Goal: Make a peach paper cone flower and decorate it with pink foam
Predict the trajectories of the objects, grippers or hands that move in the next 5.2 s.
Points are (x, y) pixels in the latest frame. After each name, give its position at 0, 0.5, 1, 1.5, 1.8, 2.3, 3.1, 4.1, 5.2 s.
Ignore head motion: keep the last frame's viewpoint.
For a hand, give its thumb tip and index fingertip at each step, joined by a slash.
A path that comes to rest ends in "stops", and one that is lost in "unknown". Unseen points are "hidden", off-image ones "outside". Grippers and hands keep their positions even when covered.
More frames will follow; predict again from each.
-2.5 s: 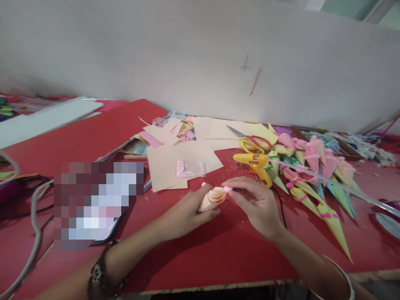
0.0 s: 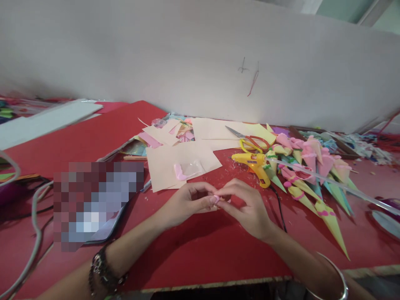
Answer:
peach paper cone flower: (209, 208) (209, 208) (213, 211) (205, 193) (210, 197) (213, 201) (214, 202) stops
small pink foam bead: hidden hidden (227, 187) (227, 190) (228, 189) (226, 191) (226, 185) (228, 182) (219, 196)
left hand: (221, 200)/(218, 201) (213, 192)/(212, 196) (218, 221)/(217, 208) (212, 190)/(214, 184) (217, 203)/(218, 191) (222, 210)/(221, 194) (223, 214)/(223, 196) stops
right hand: (219, 203)/(214, 200) (225, 198)/(223, 202) (228, 189)/(229, 189) (229, 187)/(229, 186) (230, 187)/(226, 187) (227, 191)/(227, 190) (231, 187)/(226, 184) (231, 186)/(226, 181) (224, 198)/(220, 199)

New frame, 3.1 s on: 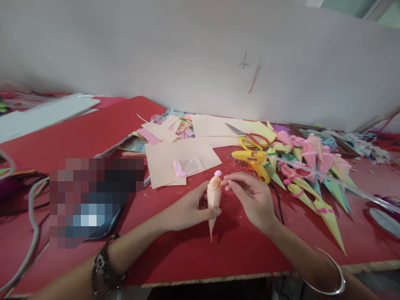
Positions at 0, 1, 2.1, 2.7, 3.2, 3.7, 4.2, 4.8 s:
small pink foam bead: (226, 182) (228, 179) (218, 193) (218, 196) stops
left hand: (222, 210)/(222, 193) (223, 211)/(222, 193) (223, 213)/(223, 196) (224, 213)/(225, 197) (223, 213)/(223, 199) (223, 214)/(223, 199) (222, 215)/(224, 198) (223, 218)/(224, 203)
right hand: (231, 184)/(226, 181) (231, 183)/(226, 178) (224, 195)/(220, 196) (223, 200)/(219, 202) (223, 196)/(222, 196) stops

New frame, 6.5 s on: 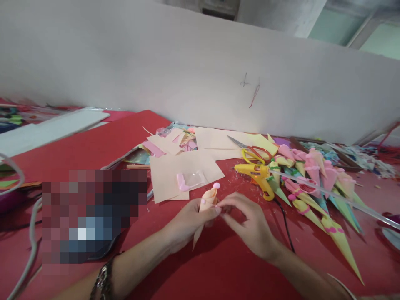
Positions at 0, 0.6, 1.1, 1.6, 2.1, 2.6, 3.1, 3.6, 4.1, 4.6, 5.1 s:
peach paper cone flower: (206, 206) (206, 208) (204, 205) (203, 203) (204, 205) (206, 207) (204, 203) (209, 208) (211, 208) (216, 213) (217, 213)
pink foam lump: (217, 207) (219, 210) (224, 206) (221, 201) (218, 204) (221, 208) (217, 201) (223, 201) hidden hidden hidden
small pink foam bead: (204, 202) (204, 203) (200, 203) (199, 199) (199, 203) (200, 204) (198, 203) (204, 204) (212, 203) (216, 207) (219, 207)
small pink foam bead: hidden hidden hidden hidden hidden hidden hidden hidden (239, 203) (230, 207) (223, 209)
left hand: (223, 208)/(215, 217) (226, 214)/(217, 218) (224, 211)/(216, 214) (224, 207)/(221, 206) (224, 208)/(218, 214) (228, 211)/(217, 217) (223, 208)/(220, 208) (224, 212)/(224, 214) (221, 222)/(224, 212) (229, 221)/(230, 201) (231, 220)/(228, 193)
right hand: (222, 212)/(217, 210) (221, 215)/(219, 216) (237, 199)/(236, 203) (230, 204)/(223, 202) (226, 210)/(216, 207) (225, 215)/(220, 214) (235, 203)/(228, 200) (235, 204)/(229, 204) (237, 202)/(231, 202) (230, 209)/(226, 207) (228, 210)/(222, 211)

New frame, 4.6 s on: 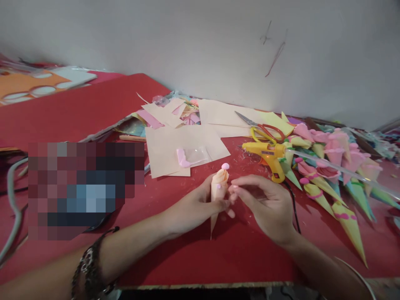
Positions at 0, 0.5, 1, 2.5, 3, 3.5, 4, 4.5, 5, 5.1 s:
small pink foam bead: (219, 186) (222, 187) (222, 189) (219, 186) (219, 187) (221, 190) (222, 193) (224, 194) (221, 189) (218, 186)
small pink foam bead: (236, 187) (228, 189) (226, 191) (226, 190) (226, 189) (226, 190) (227, 194) (227, 193) (226, 190) (224, 187)
left hand: (233, 201)/(234, 181) (236, 201)/(232, 172) (235, 201)/(233, 172) (236, 201)/(232, 194) (236, 202)/(234, 195) (235, 203)/(232, 195) (236, 204)/(239, 184) (237, 206)/(237, 197) (237, 204)/(235, 195) (237, 202)/(233, 197)
right hand: (236, 189)/(232, 187) (233, 190)/(226, 191) (229, 193)/(226, 192) (230, 192)/(228, 193) (230, 194)/(226, 191) (228, 194)/(228, 194) (230, 196)/(233, 194) (229, 194)/(233, 194) (237, 191)/(236, 194) (237, 190)/(237, 193)

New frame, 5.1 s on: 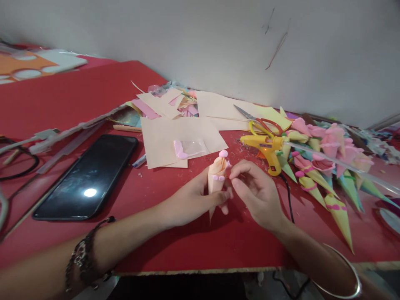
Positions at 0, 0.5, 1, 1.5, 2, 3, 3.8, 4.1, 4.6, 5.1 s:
peach paper cone flower: (216, 181) (213, 177) (210, 172) (205, 172) (209, 174) (208, 176) (217, 185) (218, 188) stops
pink foam lump: (229, 165) (229, 169) (226, 173) (224, 175) (230, 169) hidden (210, 170) stops
small pink foam bead: (215, 177) (211, 171) (206, 171) (198, 172) (204, 170) (204, 170) (210, 174) (213, 176) stops
small pink foam bead: (221, 178) (218, 175) (212, 175) (203, 175) (211, 173) (209, 171) (217, 175) (219, 177) stops
small pink foam bead: hidden hidden hidden hidden hidden hidden (235, 173) (236, 170) (228, 178) (227, 178)
left hand: (233, 192)/(229, 187) (231, 188)/(223, 188) (228, 181)/(217, 187) (228, 174)/(213, 188) (229, 184)/(225, 182) (227, 179)/(228, 177) (232, 188)/(226, 193) (235, 194)/(232, 188) (236, 199)/(234, 192) (236, 198)/(231, 192)
right hand: (234, 180)/(234, 183) (231, 173)/(228, 165) (231, 174)/(226, 175) (241, 168)/(239, 170) (242, 171)/(239, 170) (239, 169)/(231, 165) (238, 174)/(234, 174) (238, 173)/(232, 169) (229, 180)/(224, 178) (232, 177)/(224, 178)

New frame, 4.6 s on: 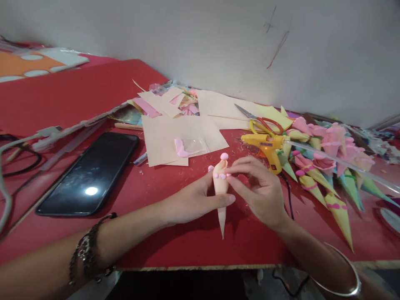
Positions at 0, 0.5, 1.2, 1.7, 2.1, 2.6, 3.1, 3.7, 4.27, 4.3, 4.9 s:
peach paper cone flower: (221, 187) (220, 187) (220, 187) (221, 187) (220, 186) (219, 185) (203, 163) (205, 164) (203, 165) (203, 164) (207, 165)
pink foam lump: (211, 168) (211, 168) (211, 168) (211, 168) (211, 168) (211, 168) hidden hidden (223, 175) stops
small pink foam bead: (216, 175) (215, 174) (215, 176) (216, 176) (215, 176) (213, 176) (194, 152) (199, 153) (196, 156) (195, 155) (202, 157)
small pink foam bead: (223, 176) (222, 174) (222, 176) (223, 176) (222, 177) (220, 177) (200, 154) (205, 154) (202, 158) (201, 157) (208, 160)
small pink foam bead: (229, 175) (228, 175) (227, 177) (228, 177) (227, 178) (226, 177) (207, 154) (211, 157) (209, 160) (208, 159) (214, 164)
left hand: (237, 196)/(234, 190) (236, 195)/(231, 189) (235, 198)/(228, 195) (233, 198)/(227, 194) (229, 199)/(228, 196) (228, 198)/(224, 195) (212, 173)/(212, 169) (215, 173)/(213, 171) (225, 171)/(216, 172) (225, 171)/(217, 171) (227, 171)/(220, 166)
right hand: (229, 177)/(224, 175) (233, 174)/(225, 176) (230, 176)/(227, 177) (234, 175)/(228, 177) (230, 177)/(227, 177) (239, 171)/(233, 172) (219, 188)/(206, 173) (217, 186)/(209, 185) (224, 180)/(215, 174) (224, 179)/(215, 172) (226, 178)/(222, 178)

